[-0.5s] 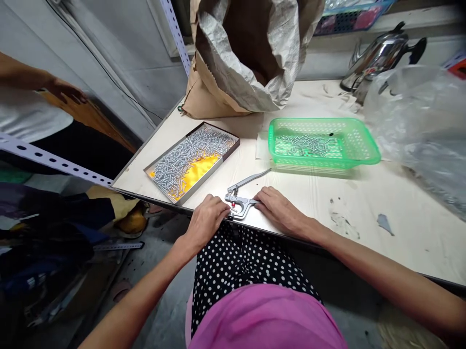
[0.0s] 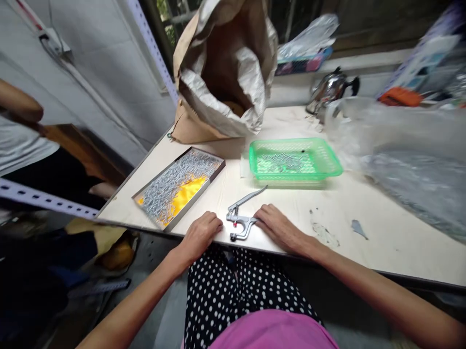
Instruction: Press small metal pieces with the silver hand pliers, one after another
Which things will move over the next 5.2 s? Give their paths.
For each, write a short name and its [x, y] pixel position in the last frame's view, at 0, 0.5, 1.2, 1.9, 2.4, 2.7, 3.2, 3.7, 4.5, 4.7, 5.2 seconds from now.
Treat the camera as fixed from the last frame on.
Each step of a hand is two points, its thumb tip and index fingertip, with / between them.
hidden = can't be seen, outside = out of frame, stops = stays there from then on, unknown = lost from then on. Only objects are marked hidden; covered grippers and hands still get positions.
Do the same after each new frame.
silver hand pliers: [242, 220] [241, 219] [236, 220] [236, 221] [236, 219] [236, 220] [236, 219] [244, 220] [234, 212] [233, 212] [226, 214]
left hand: [224, 224]/[223, 226] [196, 167]/[197, 170] [194, 179]/[197, 181] [232, 223]/[225, 227] [234, 227]/[223, 232] [234, 232]/[223, 235] [235, 233]/[223, 234] [246, 227]/[245, 206] [253, 241]/[252, 221] [238, 248]/[238, 227] [233, 252]/[235, 239]
right hand: [255, 222]/[255, 225] [254, 221]/[253, 224] [248, 224]/[249, 226] [249, 222]/[250, 225] [248, 219]/[248, 222] [248, 222]/[248, 220] [247, 226]/[246, 199] [249, 227]/[248, 205] [246, 210]/[244, 199] [225, 221]/[224, 221] [208, 212]/[207, 214]

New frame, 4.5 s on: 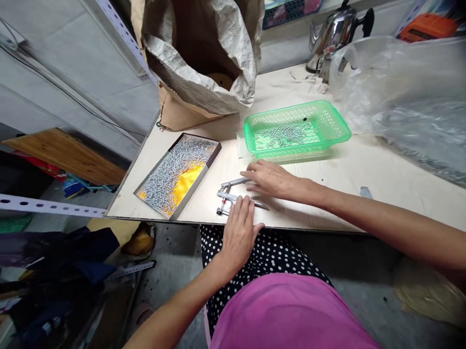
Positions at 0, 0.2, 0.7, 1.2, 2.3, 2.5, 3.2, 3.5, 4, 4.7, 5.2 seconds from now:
silver hand pliers: [234, 196] [233, 196] [226, 199] [226, 199] [237, 202] [237, 202] [238, 202] [237, 201] [250, 198] [232, 204] [228, 204]
left hand: [257, 221]/[253, 202] [242, 230]/[240, 209] [237, 234]/[238, 221] [190, 169]/[191, 173] [230, 212]/[227, 215] [230, 211]/[228, 216] [231, 214]/[227, 218] [231, 213]/[227, 219] [255, 206]/[253, 185] [243, 222]/[245, 209] [245, 238]/[247, 219]
right hand: [246, 191]/[243, 180] [226, 205]/[225, 205] [206, 199]/[206, 201] [252, 172]/[248, 168] [257, 201]/[255, 204] [256, 201]/[254, 204] [254, 208]/[246, 177] [253, 205]/[252, 185] [259, 205]/[256, 187] [253, 199]/[257, 194] [218, 213]/[220, 213]

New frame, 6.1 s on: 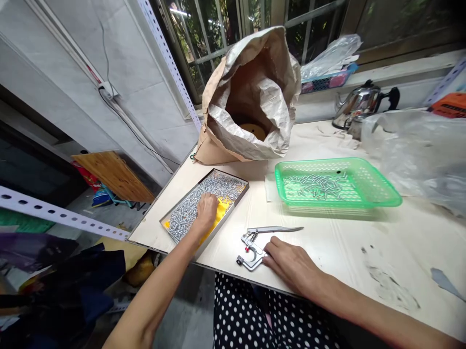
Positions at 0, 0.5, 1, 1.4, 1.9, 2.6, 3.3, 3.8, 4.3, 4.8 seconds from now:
silver hand pliers: [257, 249] [263, 247] [264, 249] [263, 249] [263, 251] [275, 250] [276, 245] [257, 248] stops
small metal piece: hidden [244, 239] [255, 255] [254, 260] [253, 263] hidden hidden hidden hidden hidden
left hand: [216, 202]/[217, 204] [242, 240]/[243, 241] [258, 256]/[253, 258] [256, 262]/[251, 268] [257, 263]/[252, 269] [277, 262]/[278, 230] [282, 253]/[281, 241] [301, 279]/[302, 264] [288, 281]/[291, 278] [290, 280]/[299, 269]
right hand: [267, 256]/[269, 257] [279, 254]/[277, 256] [279, 253]/[278, 255] [279, 255]/[277, 257] [278, 262]/[272, 227] [287, 265]/[282, 234] [286, 251]/[288, 235] [273, 230]/[270, 230] [244, 256]/[246, 258] [241, 249]/[238, 251]

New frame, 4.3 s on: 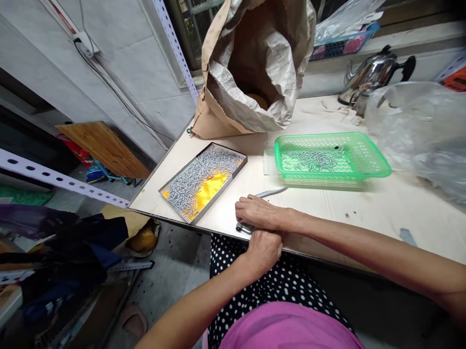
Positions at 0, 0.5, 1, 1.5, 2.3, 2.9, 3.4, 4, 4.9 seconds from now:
silver hand pliers: [251, 214] [253, 214] [254, 215] [258, 209] [258, 212] [258, 214] [260, 215] [259, 215] [270, 212]
small metal piece: hidden hidden hidden [234, 191] [249, 222] [248, 224] [250, 225] [249, 225] hidden
left hand: [278, 239]/[280, 238] [279, 238]/[288, 230] [222, 176]/[223, 178] [235, 190]/[233, 193] [255, 221]/[246, 229] [253, 226]/[245, 234] [253, 226]/[245, 233] [250, 221]/[244, 227] [274, 216]/[270, 209]
right hand: [240, 220]/[242, 221] [238, 212]/[235, 214] [284, 188]/[278, 189] [272, 212]/[272, 217] [273, 213]/[274, 216] [275, 215]/[274, 218] [272, 225]/[266, 196] [273, 220]/[275, 202] [278, 213]/[279, 212]

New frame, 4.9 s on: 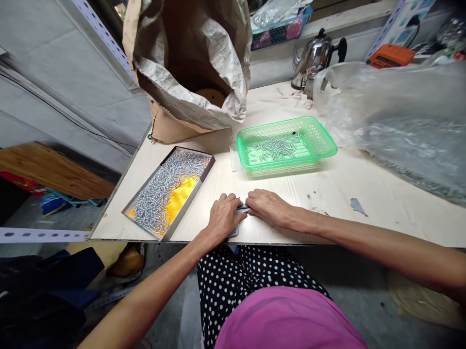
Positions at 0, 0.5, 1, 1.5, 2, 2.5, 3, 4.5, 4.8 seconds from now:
silver hand pliers: [241, 210] [227, 218] [226, 220] [224, 220] [225, 218] [225, 217] [228, 218] [259, 217] [256, 217]
small metal piece: hidden hidden hidden hidden [195, 180] [184, 198] [212, 222] [253, 229] [253, 229]
left hand: [244, 214]/[240, 207] [263, 236]/[262, 223] [264, 240]/[262, 224] [195, 191]/[200, 193] [190, 186]/[196, 189] [186, 203]/[187, 204] [217, 224]/[213, 228] [257, 235]/[250, 238] [257, 234]/[250, 238]
right hand: [248, 210]/[249, 208] [251, 196]/[252, 195] [211, 232]/[216, 231] [237, 145]/[235, 146] [237, 223]/[237, 224] [238, 222]/[238, 224] [239, 222]/[240, 220] [261, 225]/[253, 226] [261, 230]/[254, 232]

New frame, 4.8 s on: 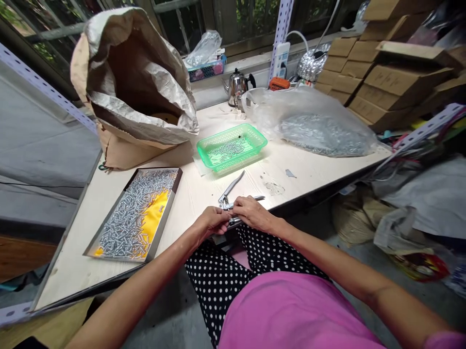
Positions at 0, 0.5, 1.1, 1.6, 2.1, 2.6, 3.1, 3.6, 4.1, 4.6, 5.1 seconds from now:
silver hand pliers: [229, 204] [234, 205] [234, 204] [240, 202] [241, 198] [233, 206] [230, 207] stops
left hand: [234, 217]/[230, 222] [233, 217]/[231, 220] [238, 214]/[231, 220] [244, 205]/[238, 189] [246, 197]/[240, 199] [228, 212]/[221, 221] [216, 209]/[214, 213] [169, 201]/[157, 207] [179, 214]/[176, 220] [177, 201]/[180, 204] [186, 197]/[184, 201]
right hand: [236, 213]/[232, 217] [240, 195]/[234, 183] [247, 204]/[239, 186] [248, 206]/[241, 189] [245, 197]/[247, 195] [251, 206]/[244, 193] [245, 205]/[247, 205] [245, 205]/[248, 207] [245, 205]/[247, 207] [246, 206]/[247, 208] [177, 197]/[182, 198]

